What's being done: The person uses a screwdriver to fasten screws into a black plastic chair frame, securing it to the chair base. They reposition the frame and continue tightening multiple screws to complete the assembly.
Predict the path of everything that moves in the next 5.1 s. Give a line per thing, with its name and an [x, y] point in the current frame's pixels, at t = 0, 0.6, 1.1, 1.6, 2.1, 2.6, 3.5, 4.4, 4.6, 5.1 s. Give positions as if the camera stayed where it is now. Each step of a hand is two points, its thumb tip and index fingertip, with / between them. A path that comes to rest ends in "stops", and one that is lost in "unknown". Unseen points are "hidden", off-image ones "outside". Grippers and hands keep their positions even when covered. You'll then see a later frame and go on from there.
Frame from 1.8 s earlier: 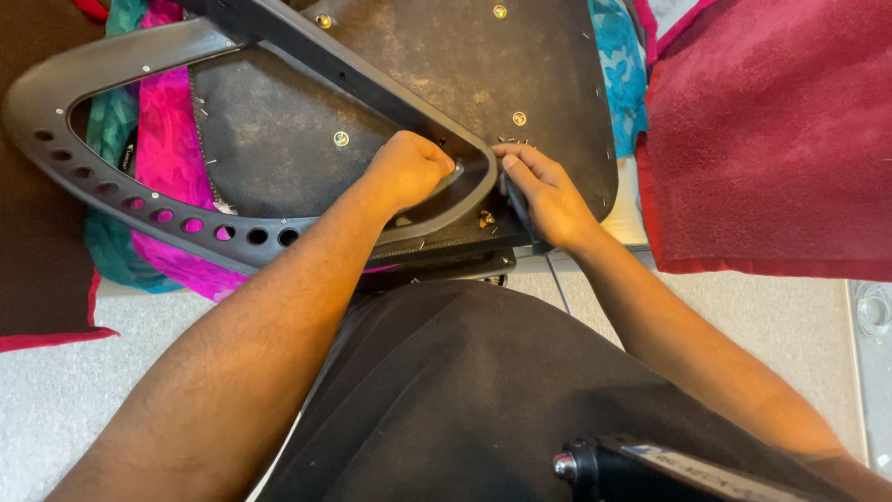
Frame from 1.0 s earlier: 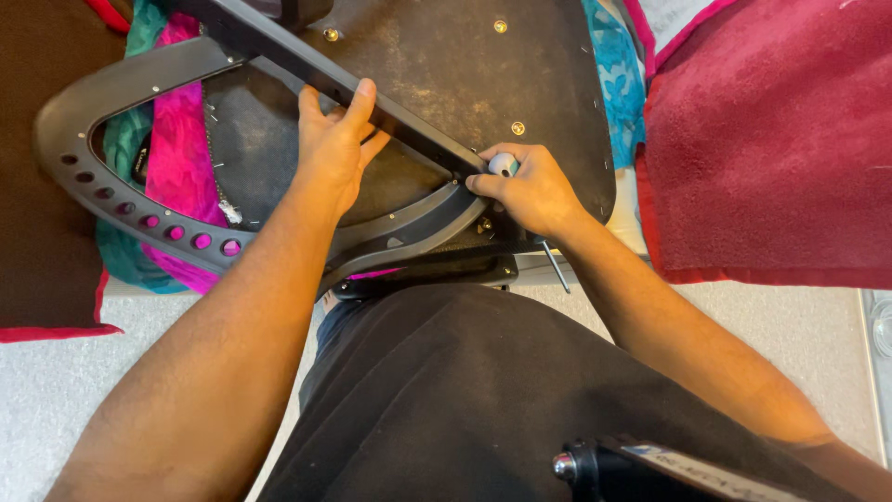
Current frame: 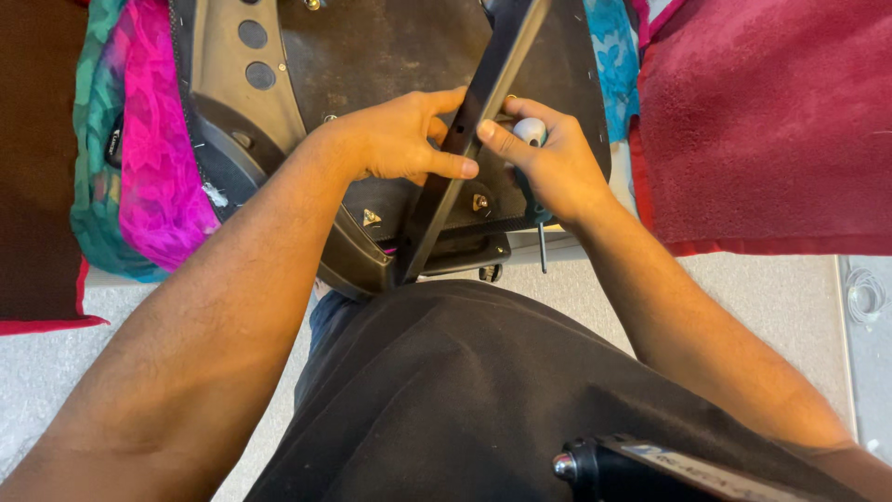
teal and grey screwdriver: [535, 188] [512, 201] [505, 189] [529, 204] [554, 290] [550, 284] [530, 237] [506, 236] stops
black plastic armrest frame: [286, 119] [289, 122] [276, 117] [283, 126] [315, 124] [293, 82] [142, 133] [57, 190] [24, 195] [24, 239]
left hand: [472, 174]/[483, 100] [446, 204]/[447, 141] [296, 138]/[252, 106] [301, 146]/[294, 124] [284, 92]/[283, 82] [252, 74]/[255, 55] [133, 124]/[129, 99] [109, 166]/[151, 139] [74, 175]/[131, 141] [182, 208]/[207, 196]
right hand: [481, 130]/[480, 112] [467, 139]/[481, 144] [456, 123]/[472, 136] [480, 142]/[492, 122] [509, 241]/[510, 221] [508, 232]/[509, 215] [487, 181]/[487, 161] [459, 187]/[459, 167] [452, 185]/[452, 166] [452, 185]/[452, 164]

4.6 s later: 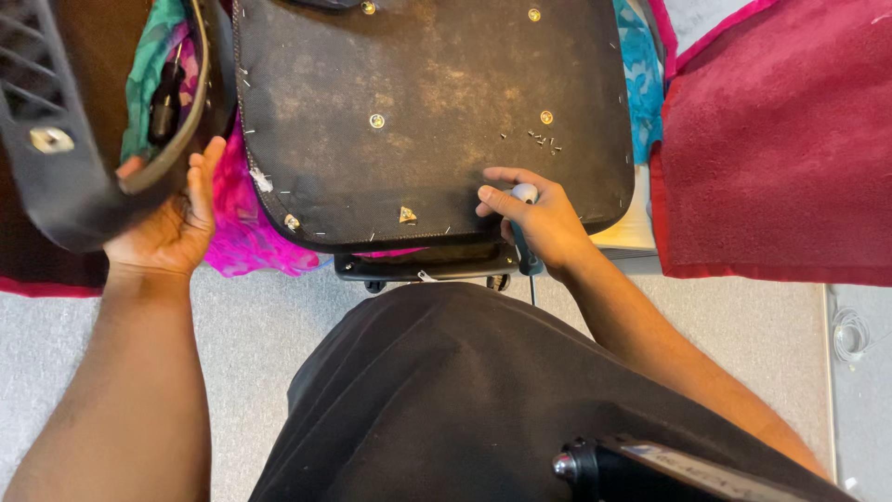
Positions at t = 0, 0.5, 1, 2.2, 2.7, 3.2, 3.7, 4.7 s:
teal and grey screwdriver: [527, 248] [527, 249] [534, 248] [549, 156] [607, 138] [611, 88] [605, 159] [659, 212]
black plastic armrest frame: [98, 167] [93, 216] stops
black plastic armrest frame: [323, 4] [323, 4] outside [343, 60] [353, 153] [314, 148] [319, 150] [457, 181]
left hand: [120, 153]/[176, 126] [217, 194]/[241, 185] outside/[301, 3] [388, 82]/[349, 62] [232, 86]/[319, 86] [295, 7]/[326, 21] [295, 38]/[310, 51] [432, 172]/[428, 170]
right hand: [483, 195]/[483, 177] [483, 194]/[483, 175] [490, 192]/[490, 176] [588, 40]/[552, 58] [607, 43]/[590, 43] outside [611, 64]/[599, 90] [637, 154]/[640, 163]

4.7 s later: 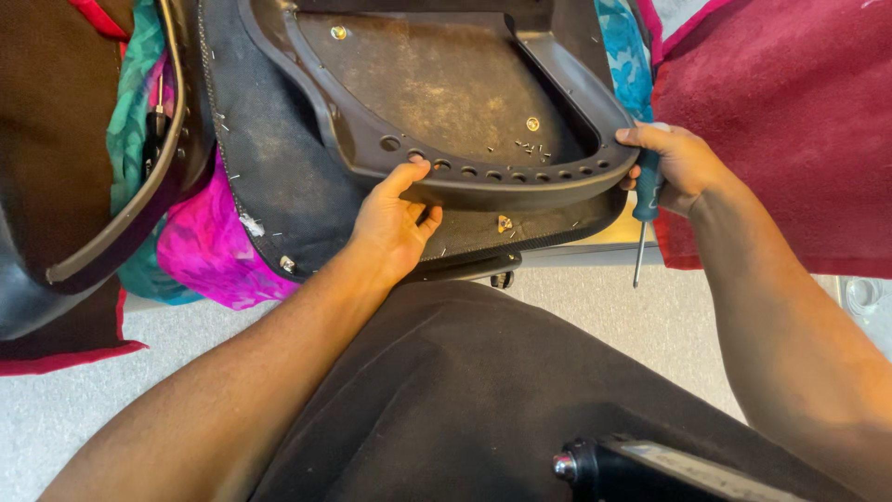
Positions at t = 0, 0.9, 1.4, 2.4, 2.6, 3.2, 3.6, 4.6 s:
teal and grey screwdriver: [648, 188] [617, 184] [611, 192] [745, 111] [669, 111] [636, 121] [633, 122] [620, 114]
black plastic armrest frame: [446, 167] [471, 184] [462, 183] [445, 187] stops
small screw: hidden hidden hidden hidden [497, 114] [487, 107] [490, 107] [482, 95]
left hand: [422, 164]/[419, 164] [474, 154]/[462, 136] [469, 149]/[471, 128] [490, 134]/[491, 131] [495, 121]/[495, 114] [481, 109]/[486, 104] [482, 109]/[487, 104] [479, 102]/[486, 87]
right hand: [622, 134]/[625, 142] [592, 121]/[591, 110] [592, 121]/[595, 105] [884, 70]/[820, 74] [793, 72]/[725, 85] [726, 92]/[682, 99] [725, 96]/[680, 105] [654, 111]/[693, 92]

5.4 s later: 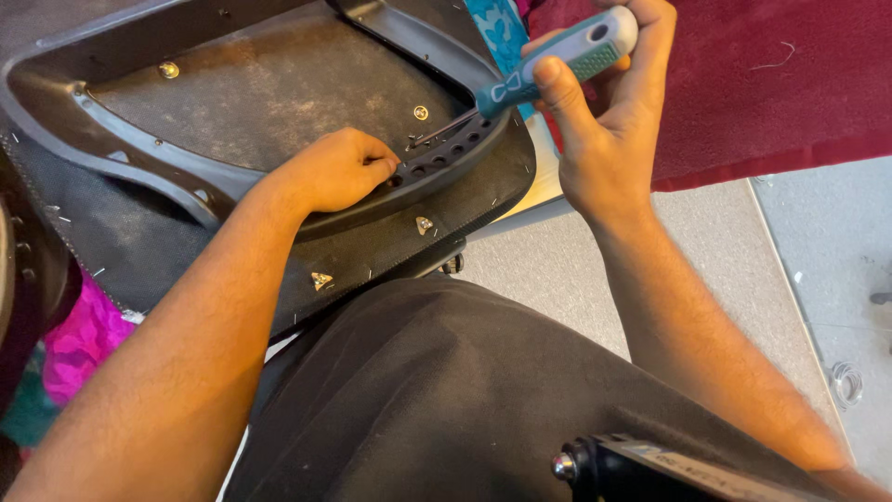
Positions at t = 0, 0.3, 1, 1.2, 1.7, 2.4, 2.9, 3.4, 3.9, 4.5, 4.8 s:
teal and grey screwdriver: [530, 79] [481, 71] [442, 65] [431, 66] [414, 67] [447, 62] [473, 56] [473, 62] [456, 60] [447, 62] [439, 62]
right hand: [542, 72]/[599, 15] [475, 64]/outside [431, 72]/[462, 12] [419, 71]/[445, 15] [397, 73]/[425, 27] [441, 53]/[466, 7] [488, 36]/outside [475, 47]/outside [452, 50]/outside [438, 52]/outside [428, 59]/[457, 8]

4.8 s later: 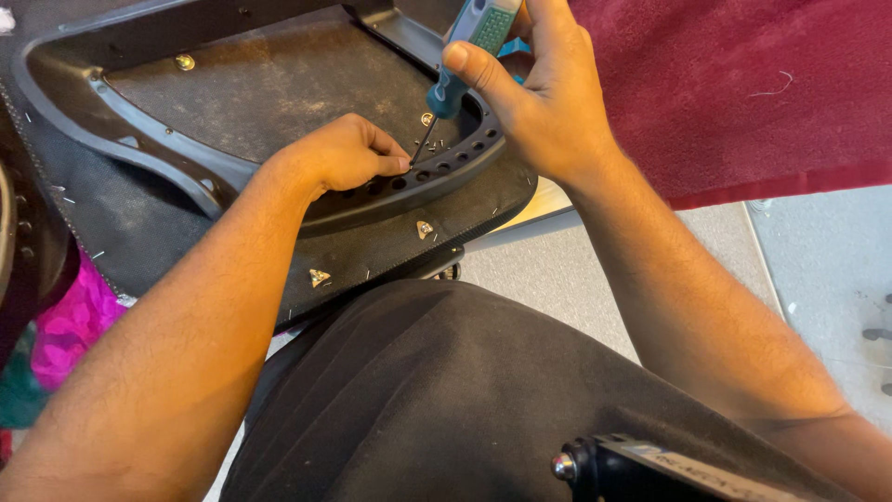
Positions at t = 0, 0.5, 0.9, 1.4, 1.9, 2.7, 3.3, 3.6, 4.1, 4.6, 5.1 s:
teal and grey screwdriver: [461, 67] [454, 67] [454, 71] [460, 73] [465, 76] [411, 66] [391, 76] [390, 74] [387, 73] [383, 84] [392, 71]
right hand: [451, 63]/[480, 17] [448, 66]/[474, 26] [440, 71]/[466, 13] [452, 79]/[477, 17] [453, 78]/[483, 17] [411, 55]/[398, 14] [377, 83]/[360, 21] [371, 86]/[362, 13] [381, 57]/[358, 3] [358, 67]/[339, 21] [382, 53]/[366, 26]

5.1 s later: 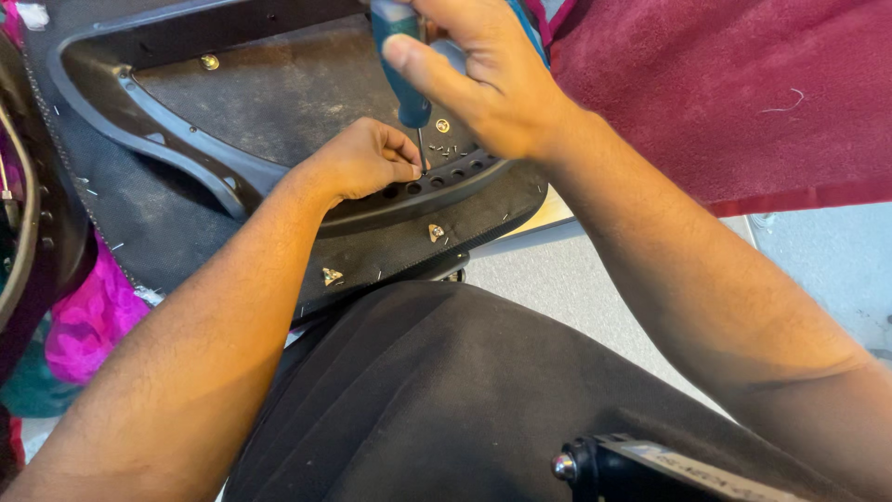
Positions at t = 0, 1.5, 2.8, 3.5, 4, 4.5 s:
teal and grey screwdriver: [406, 75] [389, 83] [420, 73] [389, 72] [421, 69] [424, 71]
right hand: [396, 59]/[382, 32] [378, 76]/[339, 18] [417, 55]/[412, 23] [358, 88]/[336, 16] [392, 65]/outside [403, 65]/outside

